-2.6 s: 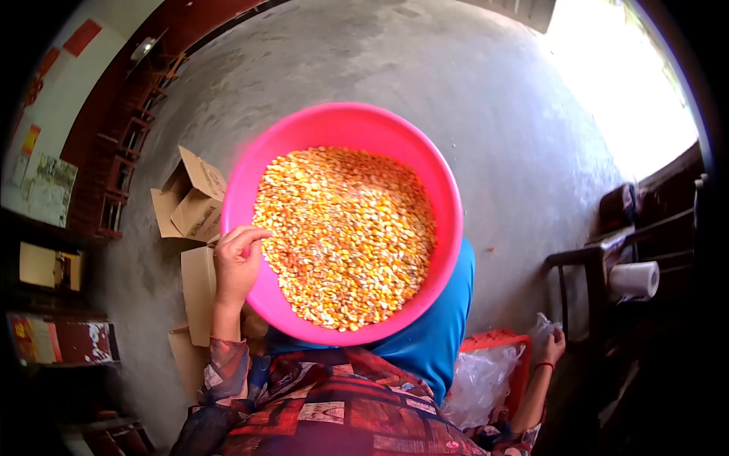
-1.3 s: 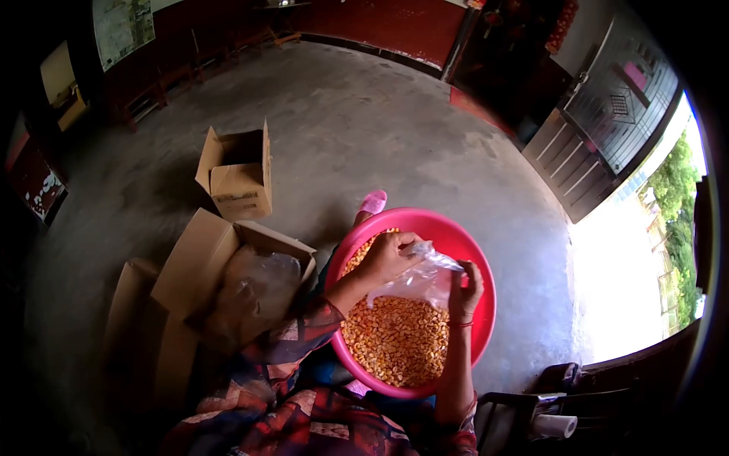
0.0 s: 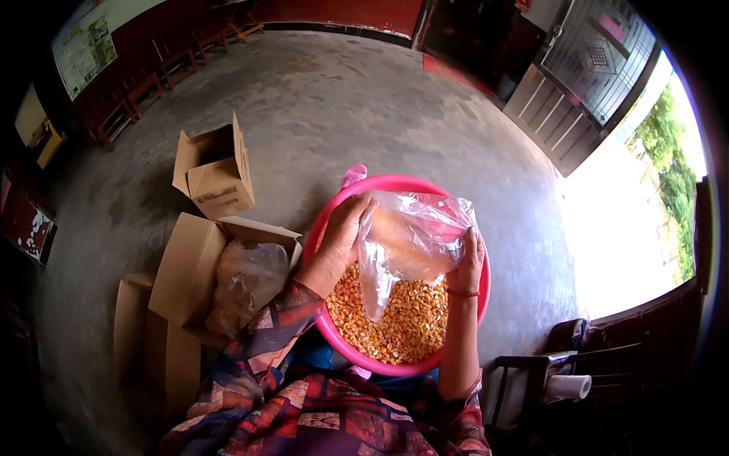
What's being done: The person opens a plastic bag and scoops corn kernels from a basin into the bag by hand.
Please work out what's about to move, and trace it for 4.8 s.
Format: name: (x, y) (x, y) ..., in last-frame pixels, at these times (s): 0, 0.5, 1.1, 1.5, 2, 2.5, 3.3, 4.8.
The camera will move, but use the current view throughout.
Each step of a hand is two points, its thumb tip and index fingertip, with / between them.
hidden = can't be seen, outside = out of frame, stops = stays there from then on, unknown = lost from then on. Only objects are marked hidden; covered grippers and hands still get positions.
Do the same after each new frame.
clear plastic bag: (412, 239) (409, 250) (427, 240) (416, 237) (422, 243) (424, 277) (438, 268) (431, 239)
left hand: (369, 195)/(373, 194) (395, 215)/(392, 208) (430, 269)/(436, 214) (410, 227)/(415, 230) (394, 217)/(400, 222) (418, 254)/(428, 231) (417, 238)/(415, 231) (398, 216)/(413, 206)
right hand: (471, 230)/(463, 220) (459, 246)/(452, 223) (468, 230)/(460, 217) (457, 240)/(451, 231) (458, 234)/(457, 224) (424, 244)/(422, 238) (466, 248)/(460, 231) (427, 264)/(428, 225)

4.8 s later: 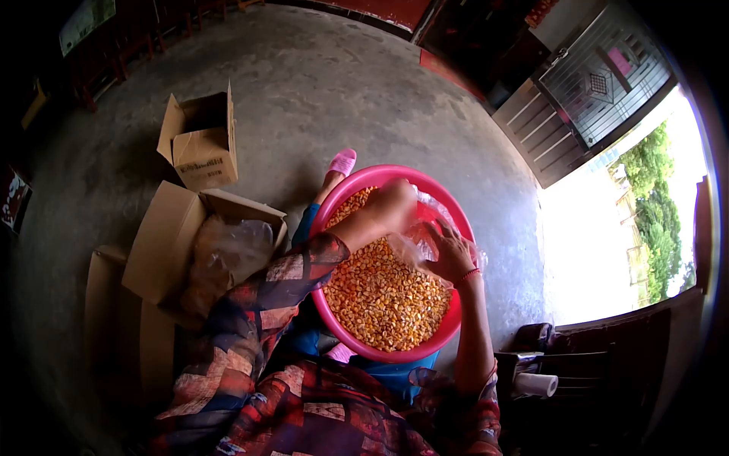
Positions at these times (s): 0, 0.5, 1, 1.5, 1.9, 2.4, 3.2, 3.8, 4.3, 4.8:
left hand: (401, 207)/(415, 200) (417, 196)/(431, 187) (417, 193)/(423, 187) (402, 210)/(413, 185) (404, 214)/(416, 192) (410, 201)/(416, 184) (410, 222)/(419, 192) (403, 228)/(400, 222) (404, 215)/(423, 194) (399, 223)/(404, 225)
right hand: (424, 257)/(429, 220) (358, 259)/(354, 242) (340, 248)/(340, 231) (363, 274)/(359, 263) (453, 212)/(445, 213) (463, 221)/(455, 224) (353, 292)/(355, 283) (428, 236)/(417, 247) (466, 215)/(457, 218) (458, 225)/(452, 225)

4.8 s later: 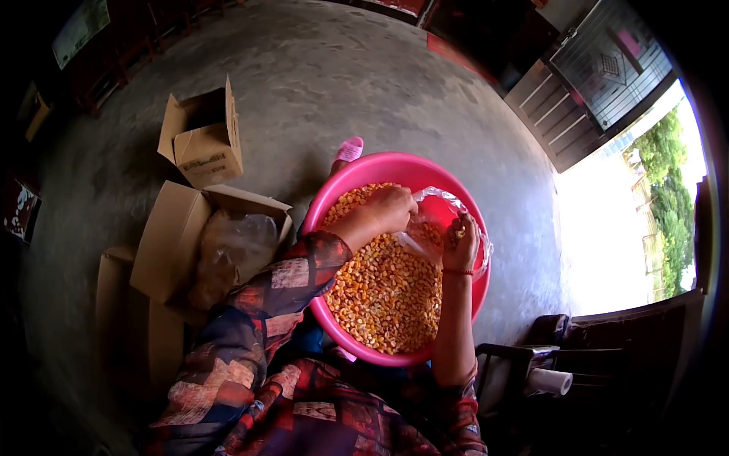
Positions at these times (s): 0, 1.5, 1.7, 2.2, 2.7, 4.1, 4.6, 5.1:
left hand: (403, 214)/(409, 216) (408, 210)/(418, 182) (406, 211)/(417, 182) (403, 211)/(414, 192) (407, 226)/(422, 204) (401, 193)/(416, 171) (399, 196)/(410, 179) (398, 203)/(410, 187)
right hand: (468, 214)/(461, 215) (356, 248)/(358, 238) (362, 247)/(362, 237) (384, 241)/(380, 249) (459, 213)/(451, 214) (353, 261)/(348, 243) (348, 263)/(347, 258) (414, 217)/(404, 228)

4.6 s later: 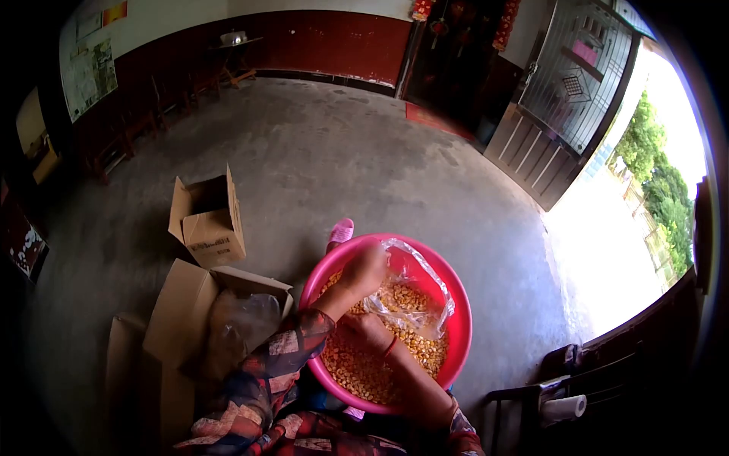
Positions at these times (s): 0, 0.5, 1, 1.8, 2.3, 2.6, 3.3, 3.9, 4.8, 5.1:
left hand: (380, 270)/(387, 254) (380, 276)/(388, 261) (381, 287)/(390, 272) (382, 274)/(389, 263) (380, 281)/(387, 272) stops
right hand: (339, 329)/(338, 325) (391, 286)/(384, 296) (439, 278)/(430, 274) (346, 322)/(341, 313) (343, 328)/(342, 322) (355, 316)/(352, 317) (435, 274)/(428, 286) (396, 288)/(399, 293) (339, 326)/(338, 322) (352, 316)/(350, 326)

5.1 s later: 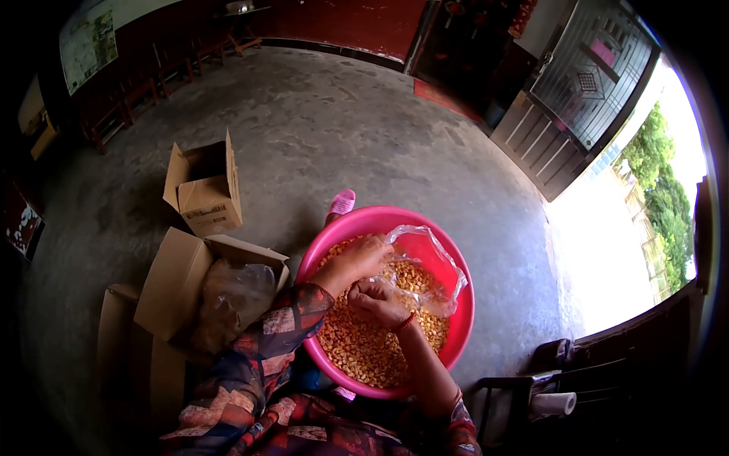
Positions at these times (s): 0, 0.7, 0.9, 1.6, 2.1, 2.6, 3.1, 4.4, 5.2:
left hand: (386, 257)/(388, 253) (376, 265)/(389, 253) (376, 266)/(389, 255) (385, 258)/(390, 251) (383, 268)/(392, 252) (381, 272)/(390, 253) (376, 272)/(388, 255) (380, 267)/(390, 252) (383, 272)/(391, 256)
right hand: (353, 293)/(350, 303) (432, 253)/(423, 261) (443, 256)/(434, 260) (379, 281)/(375, 282) (338, 320)/(337, 313) (350, 300)/(352, 299) (394, 261)/(380, 272) (339, 309)/(344, 303) (334, 308)/(340, 307)

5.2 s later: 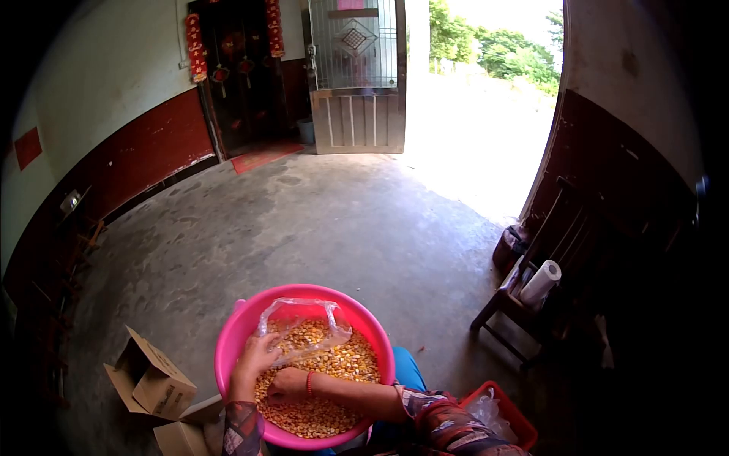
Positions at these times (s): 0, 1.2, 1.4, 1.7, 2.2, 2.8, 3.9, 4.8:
right hand: (272, 401)/(278, 397) (272, 337)/(278, 354) (301, 303)/(307, 322) (309, 304)/(307, 318) (277, 388)/(281, 385) (278, 412)/(272, 404) (290, 317)/(289, 326) (281, 336)/(281, 329)

